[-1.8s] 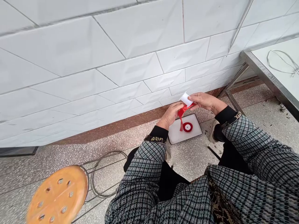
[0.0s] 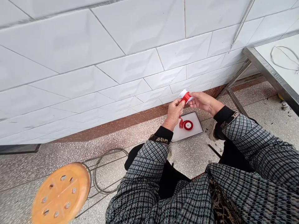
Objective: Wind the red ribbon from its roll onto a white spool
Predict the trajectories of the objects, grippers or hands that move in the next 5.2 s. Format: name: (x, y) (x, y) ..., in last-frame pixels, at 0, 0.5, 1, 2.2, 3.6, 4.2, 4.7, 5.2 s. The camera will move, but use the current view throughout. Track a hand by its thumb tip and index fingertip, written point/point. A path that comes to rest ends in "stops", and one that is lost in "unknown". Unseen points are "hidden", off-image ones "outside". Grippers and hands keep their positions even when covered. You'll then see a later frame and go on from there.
white spool: (186, 97) (190, 105) (187, 102) (188, 94) (184, 100) (188, 97) (188, 102) (188, 101)
red ribbon: (181, 118) (185, 117) (187, 114) (187, 106) (181, 120) (182, 115) stops
left hand: (189, 98)/(183, 103) (193, 111)/(190, 96) (191, 104)/(184, 98) (191, 100)/(188, 105) (189, 103)/(183, 99) (189, 101)/(182, 105) (191, 108)/(187, 96) (191, 105)/(187, 99)
right hand: (186, 95)/(186, 97) (185, 100)/(188, 103) (184, 94)/(186, 99) (187, 96)/(189, 94) (183, 101)/(184, 99) (188, 94)/(185, 94) (185, 100)/(183, 101) (185, 99)/(183, 101)

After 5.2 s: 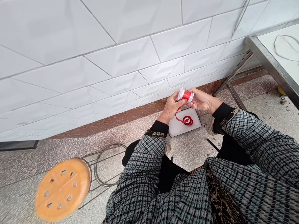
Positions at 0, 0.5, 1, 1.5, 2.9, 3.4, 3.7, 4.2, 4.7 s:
white spool: (186, 95) (182, 93) (183, 92) (185, 94) (184, 96) (182, 96) (184, 95) (183, 96) (187, 103)
red ribbon: (178, 112) (178, 111) (179, 111) (179, 112) (180, 115) (181, 115) (180, 115) (181, 117) (182, 122)
left hand: (189, 99)/(185, 93) (186, 94)/(181, 97) (187, 94)/(182, 95) (187, 96)/(183, 88) (186, 95)/(183, 98) (187, 93)/(182, 100) (187, 94)/(181, 101) (186, 93)/(181, 102) (190, 105)/(185, 104)
right hand: (183, 94)/(180, 95) (181, 90)/(181, 93) (180, 90)/(183, 92) (185, 91)/(182, 92) (183, 93)/(179, 98) (179, 95)/(181, 95) (182, 92)/(182, 94) (181, 93)/(182, 96) (184, 98)/(186, 101)

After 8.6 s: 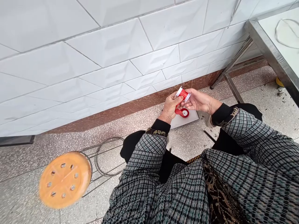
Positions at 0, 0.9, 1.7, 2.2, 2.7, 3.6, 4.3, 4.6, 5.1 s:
left hand: (186, 95)/(181, 96) (186, 97)/(183, 95) (184, 95)/(181, 98) (186, 94)/(180, 98) (187, 94)/(181, 97) (183, 89)/(178, 97) (183, 96)/(179, 99) (186, 93)/(182, 95) (181, 93)/(176, 100)
right hand: (180, 91)/(178, 97) (180, 88)/(181, 96) (179, 88)/(180, 93) (179, 90)/(183, 93) (180, 90)/(183, 94) (179, 86)/(181, 91) (179, 90)/(181, 96) (177, 93)/(182, 97) (180, 88)/(181, 91)

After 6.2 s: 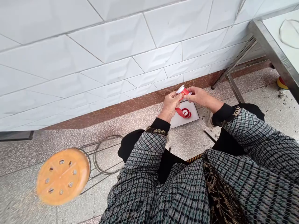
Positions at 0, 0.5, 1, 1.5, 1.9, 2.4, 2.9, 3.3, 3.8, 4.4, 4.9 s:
right hand: (181, 96)/(184, 94) (181, 88)/(184, 91) (180, 87)/(183, 91) (180, 88)/(180, 94) (179, 86)/(182, 93) (182, 88)/(184, 91) (183, 87)/(184, 89) (182, 87)/(181, 88) (179, 84)/(183, 91) (179, 88)/(185, 89) (182, 87)/(182, 89)

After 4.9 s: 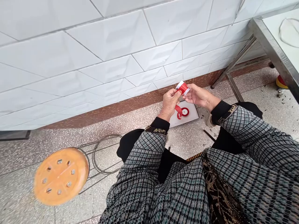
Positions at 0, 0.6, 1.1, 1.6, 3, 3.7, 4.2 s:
right hand: (182, 86)/(182, 88) (181, 86)/(180, 89) (179, 92)/(182, 90) (179, 85)/(185, 88) (184, 87)/(184, 87) (180, 87)/(181, 91) (183, 84)/(187, 86)

